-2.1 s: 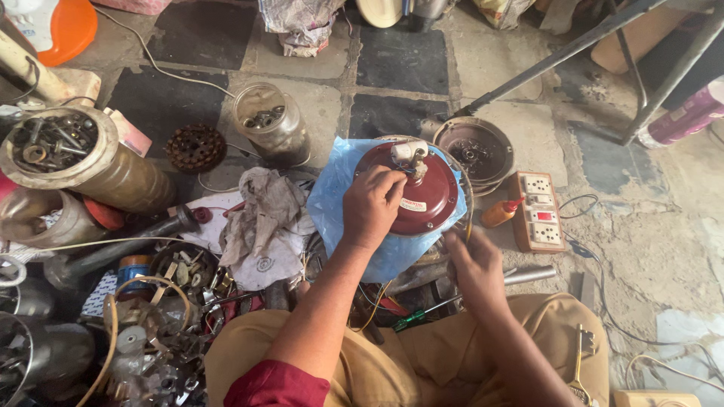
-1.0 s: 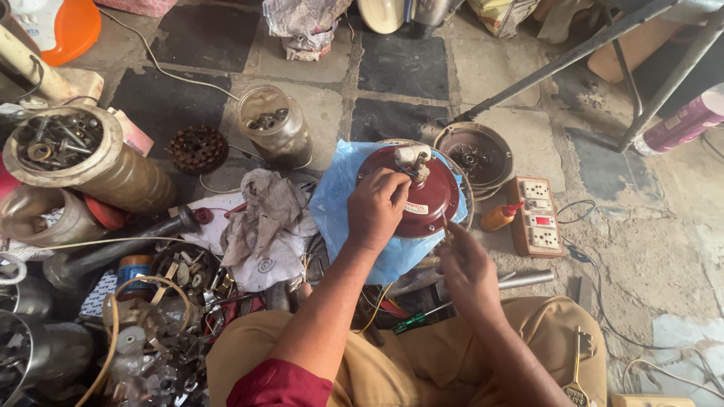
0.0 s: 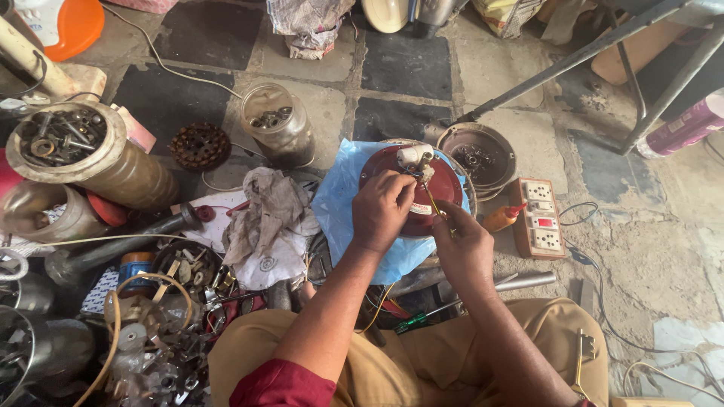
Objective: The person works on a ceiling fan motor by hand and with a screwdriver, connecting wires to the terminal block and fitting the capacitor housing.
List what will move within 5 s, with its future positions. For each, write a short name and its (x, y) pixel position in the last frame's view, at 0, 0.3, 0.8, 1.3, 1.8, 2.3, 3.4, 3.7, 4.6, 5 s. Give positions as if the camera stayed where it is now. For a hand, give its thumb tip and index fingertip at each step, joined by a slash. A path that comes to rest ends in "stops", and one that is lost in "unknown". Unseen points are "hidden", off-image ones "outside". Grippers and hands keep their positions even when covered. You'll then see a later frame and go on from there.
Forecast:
yellow tester screwdriver: (438, 210) (438, 208) (433, 211) (437, 212) (437, 215) (435, 205) (450, 176) (440, 177) (450, 166) (449, 167)
right hand: (438, 220)/(440, 204) (438, 219)/(443, 202) (439, 218)/(435, 204) (440, 214)/(437, 206) (448, 218)/(437, 210) (437, 217)/(439, 207) (427, 188)/(426, 189) (428, 184)/(434, 183) (432, 178)/(432, 180) (433, 178)/(432, 182)

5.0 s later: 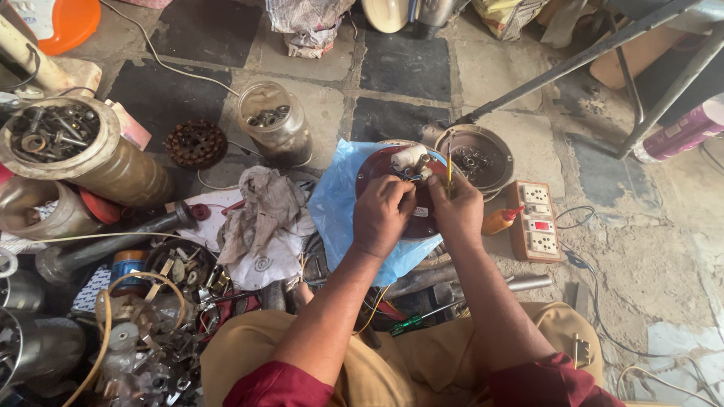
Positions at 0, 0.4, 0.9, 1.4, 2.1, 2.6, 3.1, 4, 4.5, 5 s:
yellow tester screwdriver: (449, 167) (448, 168) (446, 171) (445, 171) (440, 221) (442, 225) (436, 210) (433, 206) (434, 203) (441, 218)
right hand: (433, 178)/(432, 182) (431, 178)/(431, 180) (430, 178)/(429, 179) (429, 180)/(431, 180) (440, 232)/(444, 212) (435, 229)/(442, 209) (439, 221)/(442, 205) (441, 208)/(434, 212) (440, 202)/(432, 212) (446, 204)/(435, 214)

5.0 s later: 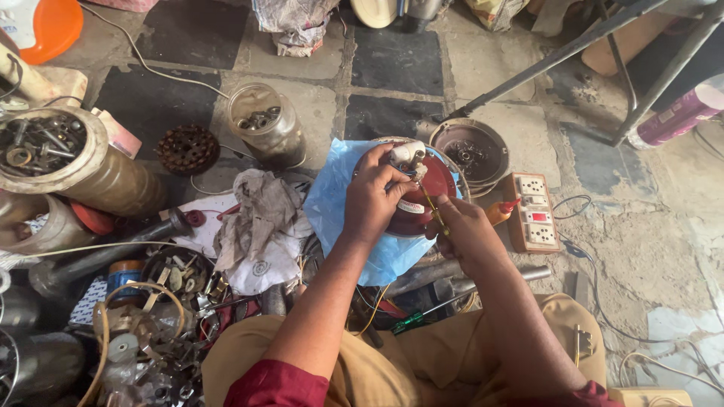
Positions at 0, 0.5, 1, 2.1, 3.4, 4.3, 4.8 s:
maroon ceiling fan motor: (407, 188) (409, 187) (407, 186) (406, 186) (538, 217) (393, 183) (392, 184)
yellow tester screwdriver: (434, 211) (428, 196) hidden hidden hidden hidden (424, 374)
left hand: (416, 184)/(404, 178) (418, 186)/(406, 178) (418, 180)/(400, 166) (380, 177)/(366, 165) (498, 238)/(515, 220) (362, 167)/(360, 154) (358, 168)/(358, 155)
right hand: (439, 197)/(429, 208) (428, 207)/(434, 198) (426, 296)/(430, 289) (405, 188)/(417, 146) (529, 146)/(571, 40) (400, 185)/(411, 144) (408, 177)/(393, 138)

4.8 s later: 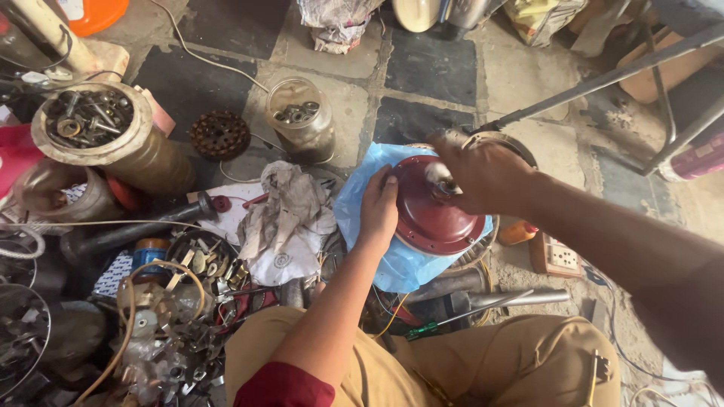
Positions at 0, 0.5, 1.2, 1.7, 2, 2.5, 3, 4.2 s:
maroon ceiling fan motor: (436, 203) (434, 206) (453, 200) stops
left hand: (391, 179)/(391, 166) (393, 186)/(384, 172) (336, 188)/(330, 177) (314, 247)/(313, 243) (317, 238)/(310, 235) (330, 210)/(326, 210) (319, 219)/(305, 225) (301, 290)/(328, 296)
right hand: (445, 196)/(434, 155) (493, 210)/(496, 183) (433, 372)/(424, 335) (421, 378)/(412, 337) (435, 380)/(429, 345) (440, 376)/(436, 351) (441, 375)/(436, 350) (380, 321)/(384, 310)

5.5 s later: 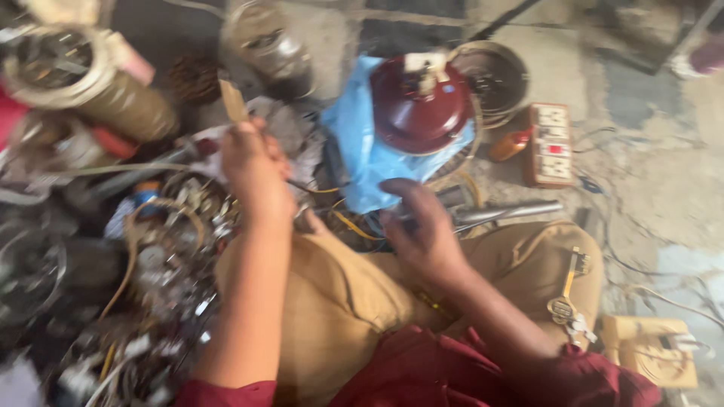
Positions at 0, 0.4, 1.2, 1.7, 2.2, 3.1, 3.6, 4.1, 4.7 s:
two-pronged test lead with yellow wires: (240, 119) (277, 102) (276, 90) (285, 92) (302, 94) (274, 130) (231, 148) (250, 131) (238, 128)
bunch of keys with large brass key: (565, 304) (565, 304) (565, 304) (565, 304) (606, 270) outside (606, 238) hidden hidden
left hand: (243, 123)/(261, 127) (287, 112)/(286, 105) (272, 96)/(277, 104) (281, 98)/(286, 103) (306, 110)/(306, 101) (275, 125)/(276, 118) (227, 154)/(228, 149) (249, 150)/(250, 133) (239, 136)/(239, 131)
right hand: (390, 218)/(392, 185) (634, 163)/(636, 153) (505, 219)/(502, 209) (439, 253)/(438, 242) (532, 285)/(578, 242) (723, 252)/(719, 241) (659, 237)/(641, 241) (524, 349)/(519, 341) (593, 219)/(594, 210)

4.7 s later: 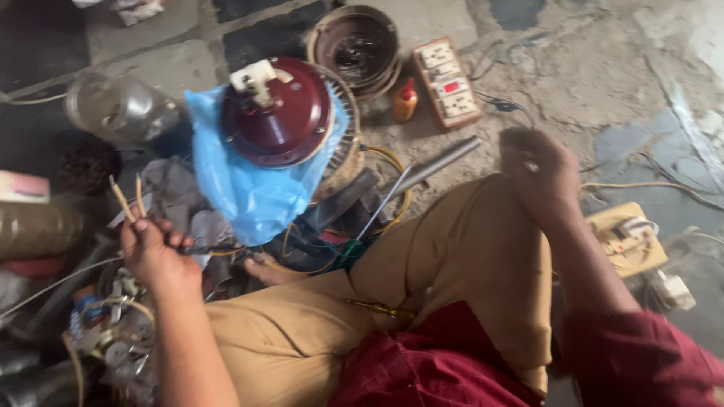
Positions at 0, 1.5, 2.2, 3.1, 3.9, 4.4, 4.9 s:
two-pronged test lead with yellow wires: (134, 210) (58, 239) (81, 223) (147, 206) (170, 197) (157, 187) (275, 171)
left hand: (137, 219)/(138, 213) (75, 248)/(72, 234) (105, 232)/(103, 219) (144, 220)/(147, 217) (158, 217)/(163, 218) (157, 201)/(167, 207) (272, 189)/(278, 186)
right hand: (507, 155)/(506, 144) (363, 219)/(352, 215) (416, 191)/(415, 192) (479, 94)/(484, 98) (472, 106)/(484, 107) (387, 220)/(379, 210) (307, 206)/(301, 202)

